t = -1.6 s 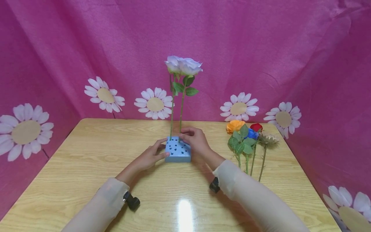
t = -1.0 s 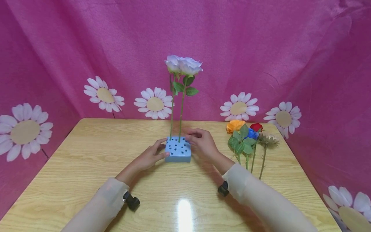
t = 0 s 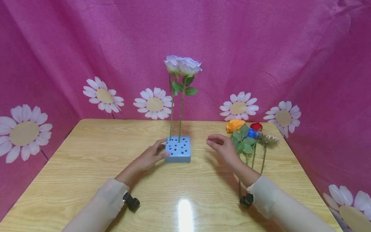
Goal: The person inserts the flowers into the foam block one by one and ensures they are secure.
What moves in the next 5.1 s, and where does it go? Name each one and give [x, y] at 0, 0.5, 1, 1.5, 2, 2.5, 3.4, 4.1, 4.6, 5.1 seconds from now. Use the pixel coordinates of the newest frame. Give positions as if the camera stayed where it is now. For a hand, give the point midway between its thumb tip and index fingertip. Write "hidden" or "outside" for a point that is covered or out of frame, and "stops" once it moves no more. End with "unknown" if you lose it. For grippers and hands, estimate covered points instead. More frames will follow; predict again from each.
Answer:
orange artificial rose: [237, 142] [237, 142] [237, 142] [237, 142] [237, 142] [236, 143] [228, 143] [228, 140] [224, 140] [222, 138]
right hand: [209, 138] [220, 143] [231, 148] [239, 154] [240, 159] [238, 160] [235, 159] [233, 154] [228, 153] [225, 155]

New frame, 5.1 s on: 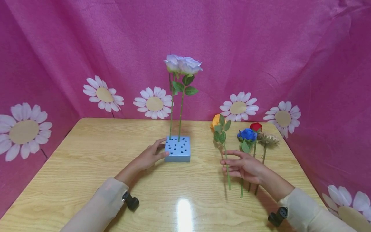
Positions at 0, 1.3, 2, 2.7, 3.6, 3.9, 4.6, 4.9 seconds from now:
orange artificial rose: [222, 137] [216, 127] [211, 117] [207, 103] [204, 88] [203, 85] [201, 83] [198, 83]
right hand: [224, 155] [218, 153] [211, 145] [203, 133] [197, 122] [194, 121] [193, 118] [192, 118]

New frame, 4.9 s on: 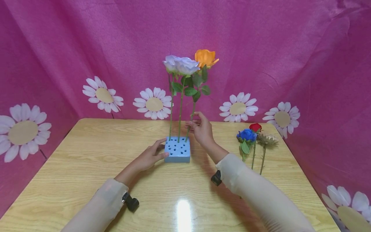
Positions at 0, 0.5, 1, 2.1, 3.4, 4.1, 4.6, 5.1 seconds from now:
orange artificial rose: [198, 84] [197, 85] [195, 86] [193, 90] stops
right hand: [191, 119] [190, 122] [189, 126] [187, 131] [186, 133] [186, 133] [186, 132] [191, 131]

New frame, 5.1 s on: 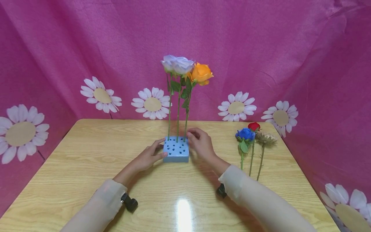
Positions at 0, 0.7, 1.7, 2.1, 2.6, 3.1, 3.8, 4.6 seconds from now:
right hand: [189, 131] [198, 133] [208, 136] [214, 139] [226, 143] [235, 149] [243, 159] [240, 163]

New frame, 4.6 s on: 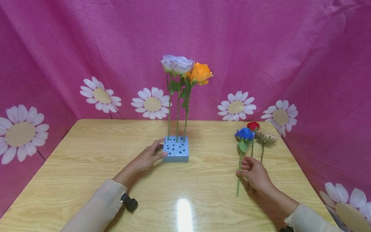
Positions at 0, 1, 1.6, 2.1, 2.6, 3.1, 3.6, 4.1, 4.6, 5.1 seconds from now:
blue artificial rose: [242, 149] [239, 146] [238, 144] [237, 144] [235, 143] [233, 141] [231, 137] [228, 133] [225, 130] [219, 127]
right hand: [239, 163] [240, 160] [235, 157] [234, 158] [232, 159] [230, 160] [228, 161] [225, 160] [220, 159] [213, 159]

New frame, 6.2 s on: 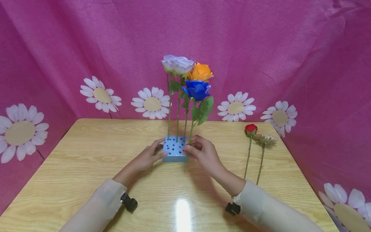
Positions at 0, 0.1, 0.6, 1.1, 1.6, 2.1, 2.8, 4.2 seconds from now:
blue artificial rose: [194, 113] [192, 112] [187, 107] [181, 105] [174, 105] [171, 108] [171, 114] [171, 116]
right hand: [188, 145] [186, 144] [181, 138] [175, 134] [171, 132] [170, 135] [169, 139] [173, 140]

